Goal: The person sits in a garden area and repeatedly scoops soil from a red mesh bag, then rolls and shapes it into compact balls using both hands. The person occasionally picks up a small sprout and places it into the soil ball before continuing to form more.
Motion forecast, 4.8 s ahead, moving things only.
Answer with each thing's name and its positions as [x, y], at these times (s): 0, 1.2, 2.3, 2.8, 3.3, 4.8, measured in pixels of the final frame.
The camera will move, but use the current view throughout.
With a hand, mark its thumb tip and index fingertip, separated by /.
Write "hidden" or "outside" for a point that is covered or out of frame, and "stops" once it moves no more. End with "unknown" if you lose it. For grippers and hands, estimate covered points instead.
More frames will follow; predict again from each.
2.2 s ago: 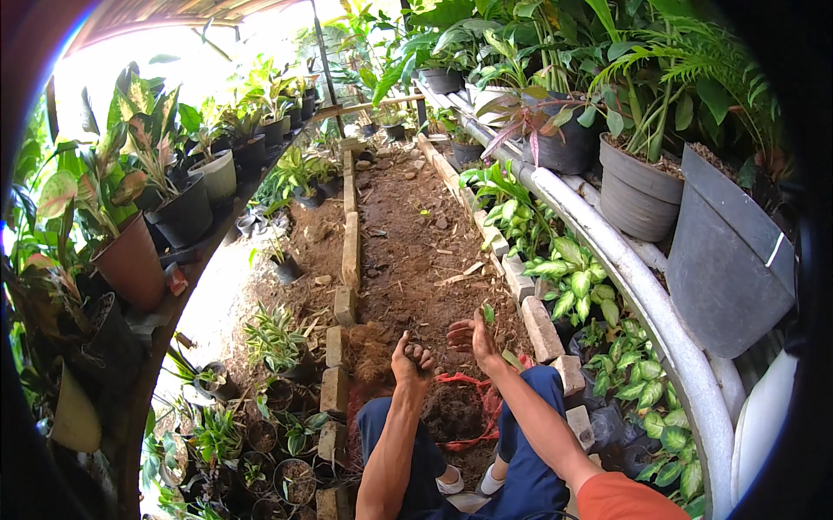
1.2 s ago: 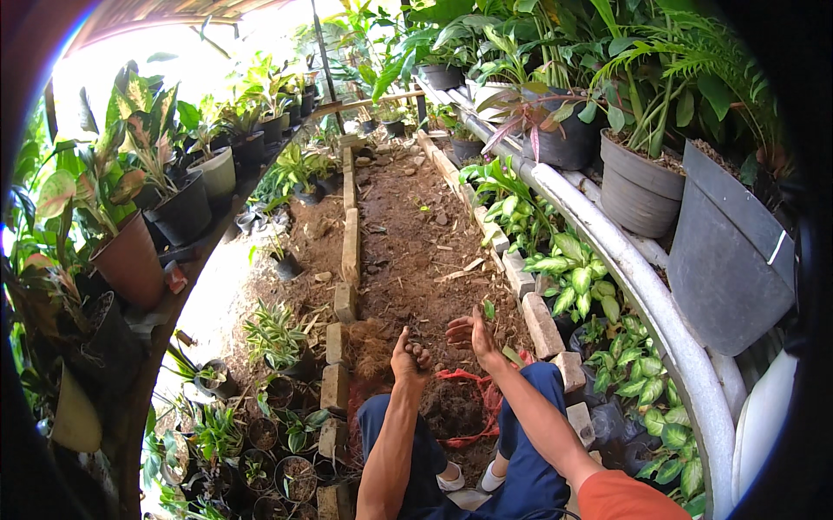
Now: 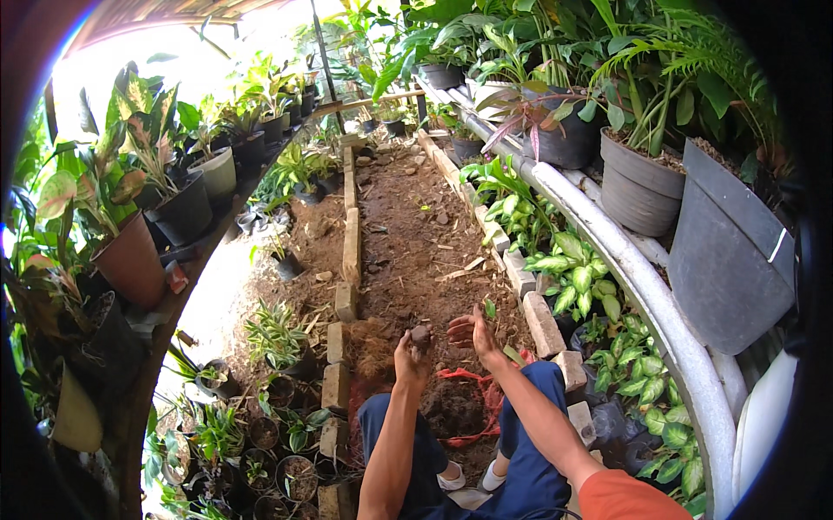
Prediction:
dark lump of damp soil: [420, 339] [439, 341] [452, 342] [454, 343] stops
left hand: [399, 329]/[415, 328] [410, 328]/[434, 322] [436, 332]/[446, 339] [459, 342]/[454, 350] [464, 347]/[453, 350] [457, 341]/[451, 345]
right hand: [478, 302]/[451, 324] [432, 335]/[451, 324] [460, 309]/[471, 331] [459, 309]/[471, 330] [459, 310]/[461, 332] [471, 303]/[467, 327]

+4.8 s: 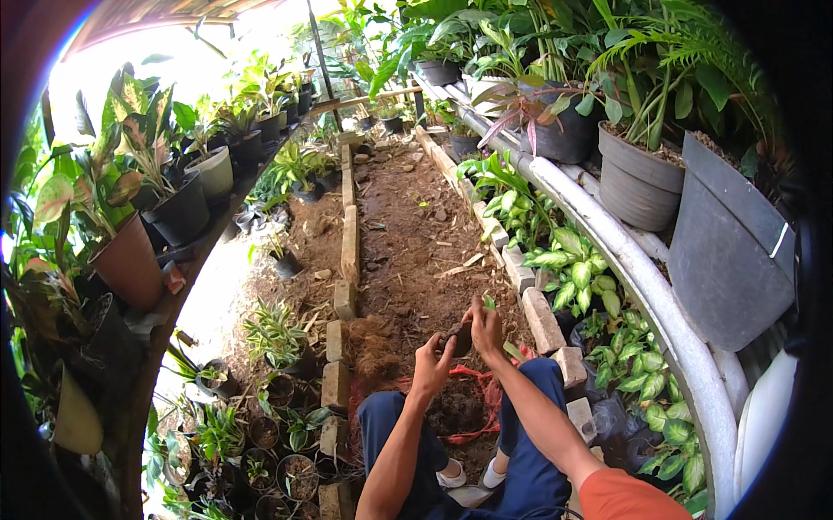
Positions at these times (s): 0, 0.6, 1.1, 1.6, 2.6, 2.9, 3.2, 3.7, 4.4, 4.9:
dark lump of damp soil: [459, 339] [457, 339] [442, 340] [440, 341] [464, 335] [465, 338] [466, 337] [461, 344] [437, 338] [433, 343]
left hand: [456, 338]/[450, 342] [447, 333]/[440, 338] [434, 329]/[434, 327] [433, 331]/[433, 326] [466, 341]/[458, 343] [460, 338]/[455, 341] [461, 339]/[456, 340] [461, 340]/[453, 333] [427, 329]/[425, 323] [435, 332]/[428, 326]
right hand: [469, 300]/[466, 323] [469, 301]/[466, 327] [448, 321]/[465, 338] [447, 324]/[447, 332] [469, 298]/[474, 323] [478, 296]/[474, 320] [477, 293]/[476, 318] [463, 303]/[468, 321] [449, 322]/[447, 323] [445, 329]/[442, 320]

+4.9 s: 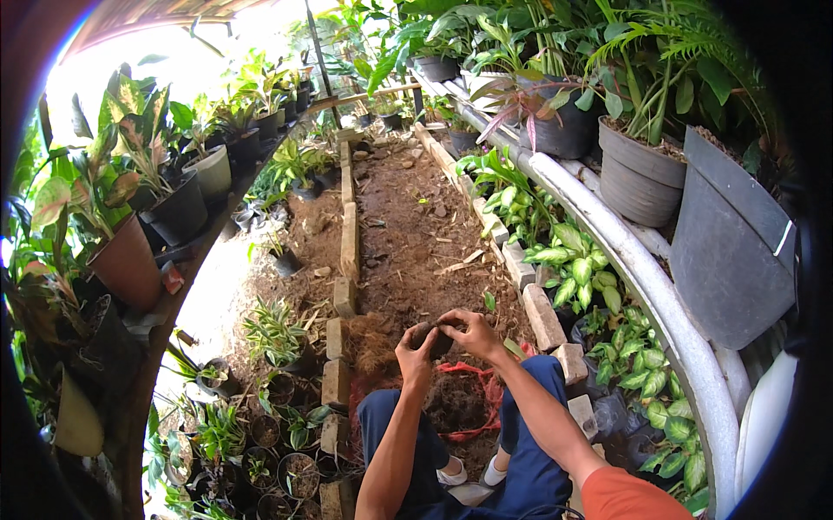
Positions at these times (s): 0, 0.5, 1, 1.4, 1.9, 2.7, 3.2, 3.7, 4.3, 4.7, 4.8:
dark lump of damp soil: [432, 341] [434, 345] [431, 345] [434, 344] [447, 346] [455, 342] [455, 340] [443, 349] [433, 333] stops
left hand: [434, 329]/[428, 324] [435, 333]/[430, 330] [426, 332]/[425, 332] [424, 331]/[423, 330] [443, 334]/[440, 330] [452, 335]/[446, 329] [448, 332]/[443, 329] [434, 330]/[429, 325] [436, 328]/[438, 332] [437, 331]/[426, 335] [441, 333]/[432, 333]
right hand: [444, 327]/[441, 317] [456, 312]/[455, 312] [471, 360]/[488, 361] [472, 303]/[476, 275] [452, 311]/[461, 327] [459, 305]/[465, 321] [461, 307]/[464, 320] [447, 337]/[460, 341] [448, 325]/[453, 333] stops

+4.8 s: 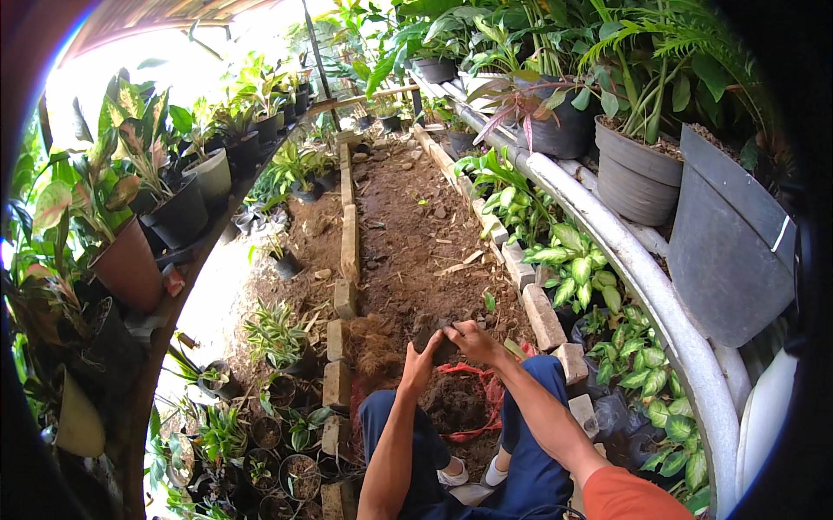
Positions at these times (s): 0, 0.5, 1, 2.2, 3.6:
left hand: [440, 333]/[432, 334] [441, 336]/[446, 345] [434, 329]/[436, 345] [444, 341]/[443, 344] [435, 333]/[431, 335]

